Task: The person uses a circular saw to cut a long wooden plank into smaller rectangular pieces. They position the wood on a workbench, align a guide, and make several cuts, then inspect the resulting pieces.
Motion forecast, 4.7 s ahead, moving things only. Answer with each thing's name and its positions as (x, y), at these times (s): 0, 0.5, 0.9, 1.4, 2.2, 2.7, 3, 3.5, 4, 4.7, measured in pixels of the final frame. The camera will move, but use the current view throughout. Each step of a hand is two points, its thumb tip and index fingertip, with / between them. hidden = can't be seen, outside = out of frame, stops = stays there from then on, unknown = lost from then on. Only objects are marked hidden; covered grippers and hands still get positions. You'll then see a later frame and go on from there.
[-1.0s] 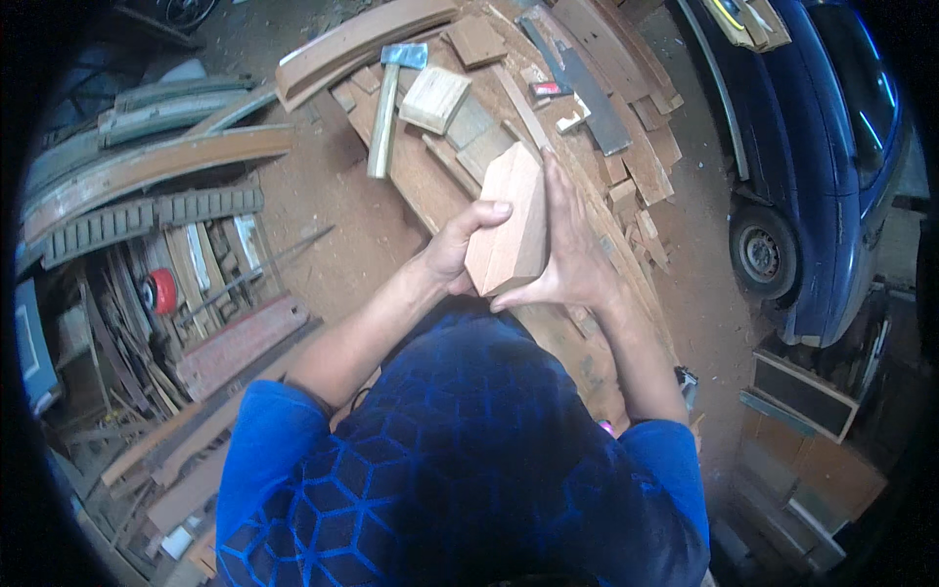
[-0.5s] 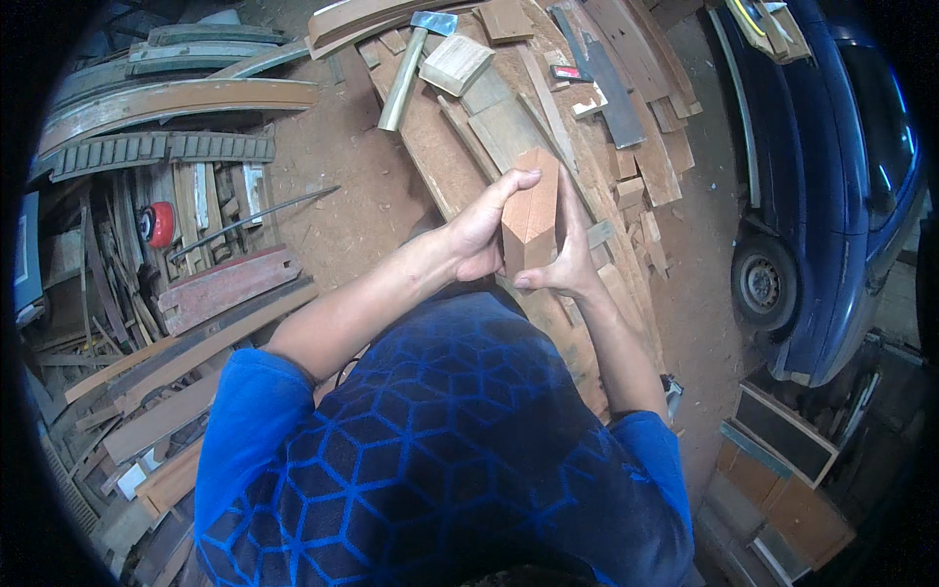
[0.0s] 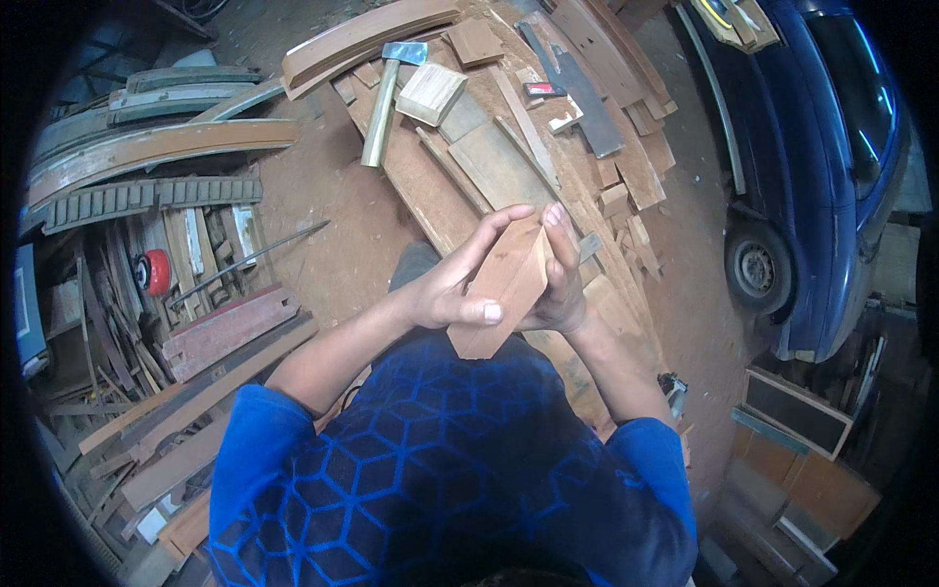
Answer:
reddish-brown wooden block: (499, 286) (459, 213) (448, 121) (449, 102) (439, 105) (426, 105) (416, 106) (377, 130) (366, 140) (376, 133)
hammer with wooden handle: (384, 100) (384, 100) (384, 100) (384, 100) (384, 100) (382, 103) (371, 91) (474, 26) (503, 43) (499, 45)
left hand: (500, 305)/(523, 206) (432, 193)/(472, 190) (419, 90)/(426, 96) (431, 86)/(430, 85) (347, 56)/(335, 62) (376, 132)/(366, 126) (354, 139)/(342, 138) (437, 53)/(430, 42) (478, 57)/(477, 46) (369, 98)/(381, 103)
right hand: (478, 319)/(550, 257) (483, 209)/(494, 194) (453, 107)/(467, 111) (448, 95)/(465, 105) (439, 87)/(450, 106) (442, 111)/(464, 130) (472, 159)/(472, 171) (375, 138)/(400, 101) (369, 142)/(377, 114) (382, 132)/(395, 107)

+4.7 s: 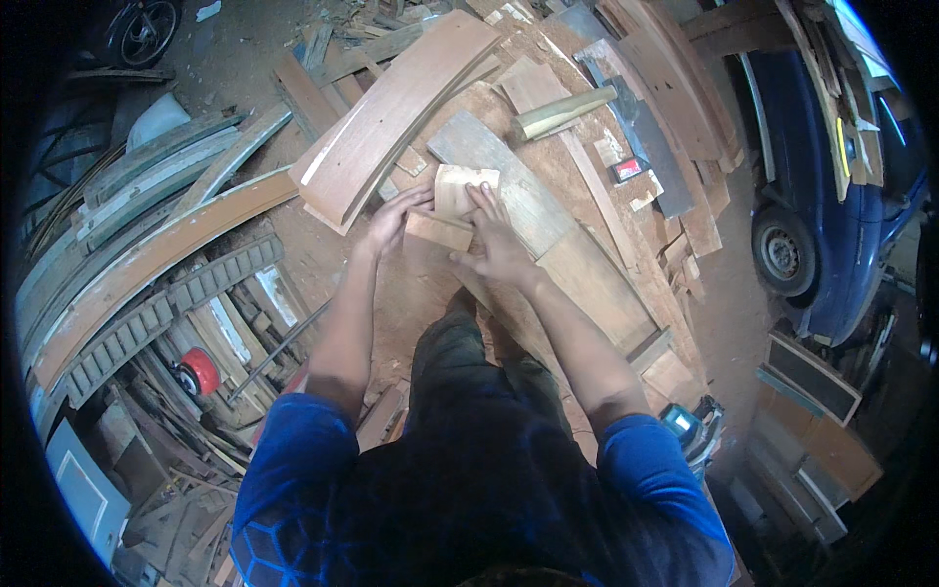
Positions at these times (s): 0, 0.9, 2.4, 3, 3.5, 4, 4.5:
reddish-brown wooden block: (437, 239) (580, 164) stops
pale wooden block: (464, 189) (458, 225) (506, 355) (498, 360) (510, 309) (511, 190) (521, 201)
short rectangular plank offcut: (669, 377) (669, 377) (650, 372) (690, 169) (668, 169) stops
long wooden saw guide jig: (580, 279) (580, 279) (580, 279) (580, 279) (578, 304) (648, 420) (702, 508)
left hand: (419, 198)/(428, 190) (423, 208)/(446, 211) (481, 338)/(473, 324) (469, 352)/(460, 338) (482, 291)/(477, 279) (492, 167)/(469, 163) (585, 264)/(565, 219)
right hand: (456, 260)/(463, 220) (610, 199)/(624, 196) (651, 377)/(650, 374) (687, 320)/(702, 311) (631, 339)/(617, 338) (697, 457)/(682, 456) (745, 519)/(738, 514)

